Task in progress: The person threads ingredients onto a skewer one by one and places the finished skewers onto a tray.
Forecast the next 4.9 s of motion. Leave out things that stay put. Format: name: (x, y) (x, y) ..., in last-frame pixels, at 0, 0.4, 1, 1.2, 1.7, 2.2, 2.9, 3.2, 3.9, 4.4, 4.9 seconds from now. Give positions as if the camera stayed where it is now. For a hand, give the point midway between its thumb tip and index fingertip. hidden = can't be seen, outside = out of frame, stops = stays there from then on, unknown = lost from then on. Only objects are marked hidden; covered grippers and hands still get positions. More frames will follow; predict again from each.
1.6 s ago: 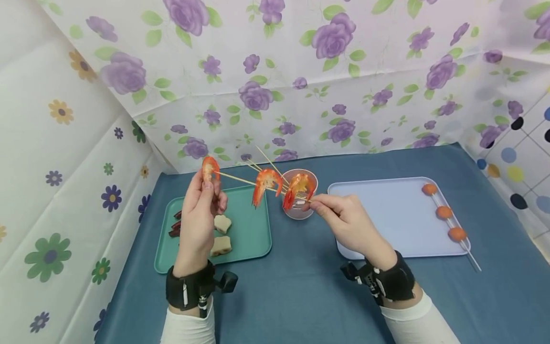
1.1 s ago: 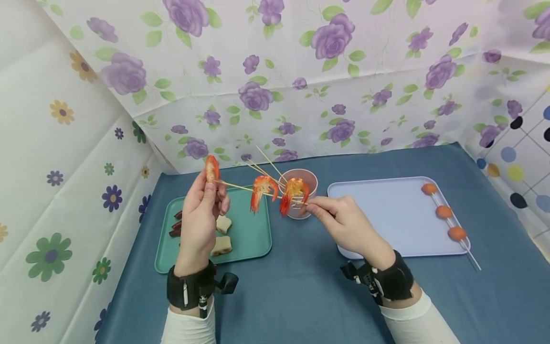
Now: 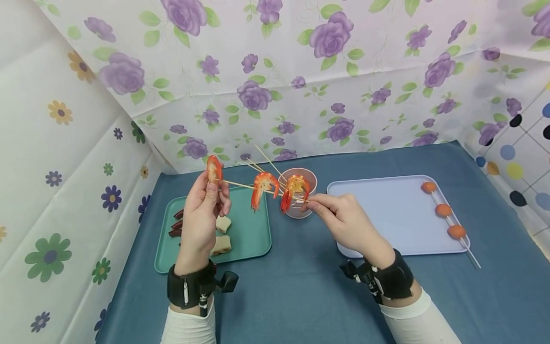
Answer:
orange shrimp: (215, 169) (217, 169) (227, 166) (233, 168) (235, 168) (235, 168) (234, 168) (251, 161) (406, 180) (414, 192) (414, 192)
bamboo skewer with shrimp: (278, 193) (279, 193) (281, 191) (281, 191) (280, 192) (279, 193) (278, 192) (292, 185) (429, 204) (429, 217) (429, 221)
left hand: (215, 172) (218, 175) (223, 185) (226, 187) (227, 188) (227, 188) (226, 187) (224, 174) stops
right hand: (302, 205) (302, 205) (304, 204) (305, 203) (303, 203) (302, 205) (301, 205) (316, 201) (428, 226) (429, 238) (432, 243)

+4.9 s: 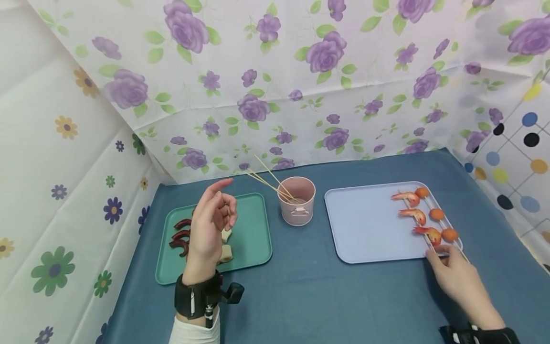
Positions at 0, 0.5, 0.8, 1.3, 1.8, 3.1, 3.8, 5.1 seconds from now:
left hand: (223, 184) (220, 184) (216, 183) (217, 183) (219, 183) (240, 185) (253, 178) (255, 181)
right hand: (427, 247) (432, 251) (444, 248) (440, 233) (362, 203) (305, 178) (305, 179) unknown

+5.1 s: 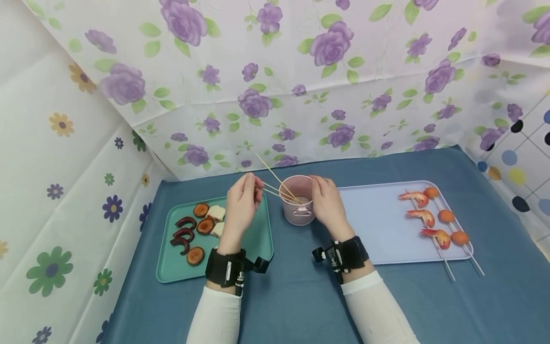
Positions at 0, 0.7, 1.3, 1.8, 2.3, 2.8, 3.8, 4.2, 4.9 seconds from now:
thin bamboo skewer: (273, 192) (279, 196) (256, 192) (249, 192) (249, 191) (250, 191) (275, 176) (277, 176) (274, 179)
left hand: (256, 180) (270, 190) (242, 187) (229, 189) (227, 189) (228, 188) (221, 207) (224, 242) (224, 253)

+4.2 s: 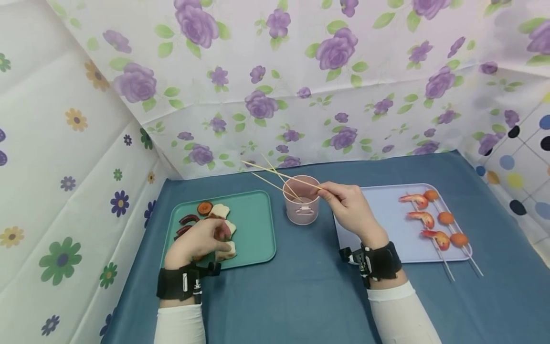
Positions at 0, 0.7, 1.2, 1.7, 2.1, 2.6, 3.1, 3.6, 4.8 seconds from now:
thin bamboo skewer: (282, 175) (279, 178) (278, 179) (270, 192) (267, 198) (266, 199) (265, 198) (264, 198) (241, 206)
pale fish tofu cube: (227, 250) (228, 250) (237, 226) (223, 196) (217, 194) (217, 194) (220, 194) (229, 194) (273, 209)
left hand: (228, 240) (227, 251) (240, 226) (223, 188) (216, 186) (219, 187) (223, 187) (234, 189) (278, 206)
right hand: (312, 192) (310, 192) (309, 193) (306, 200) (304, 204) (303, 205) (301, 205) (298, 206) (279, 218)

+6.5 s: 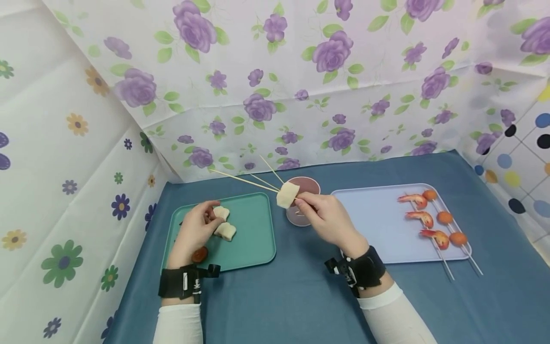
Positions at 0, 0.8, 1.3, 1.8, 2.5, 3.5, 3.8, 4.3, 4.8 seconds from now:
thin bamboo skewer: (256, 184) (256, 186) (255, 187) (255, 189) (256, 189) (259, 195) (257, 198) stops
pale fish tofu cube: (225, 230) (227, 231) (227, 236) (229, 232) (228, 228) (210, 197) (204, 191) (208, 190) (209, 192)
left hand: (221, 210) (227, 231) (224, 237) (230, 233) (229, 225) (211, 188) (204, 186) (208, 190) (213, 191)

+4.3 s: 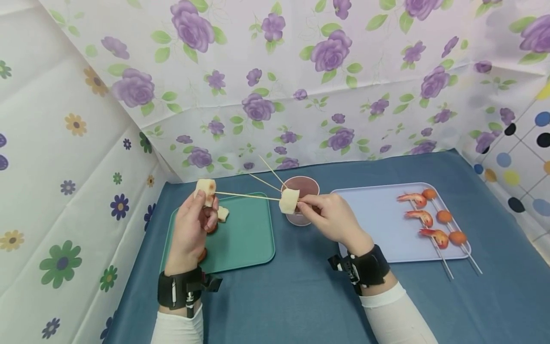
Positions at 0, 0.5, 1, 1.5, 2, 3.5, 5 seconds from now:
pale fish tofu cube: (290, 201) (288, 202) (288, 204) (282, 205) (278, 208) (280, 206) (282, 204)
pale fish tofu cube: (205, 190) (208, 192) (212, 192) (235, 196) (254, 203) (257, 202) (264, 202)
left hand: (207, 190) (211, 190) (218, 193) (240, 200) (260, 205) (262, 205) (265, 209)
right hand: (294, 207) (293, 207) (294, 210) (288, 212) (285, 214) (287, 212) (288, 209)

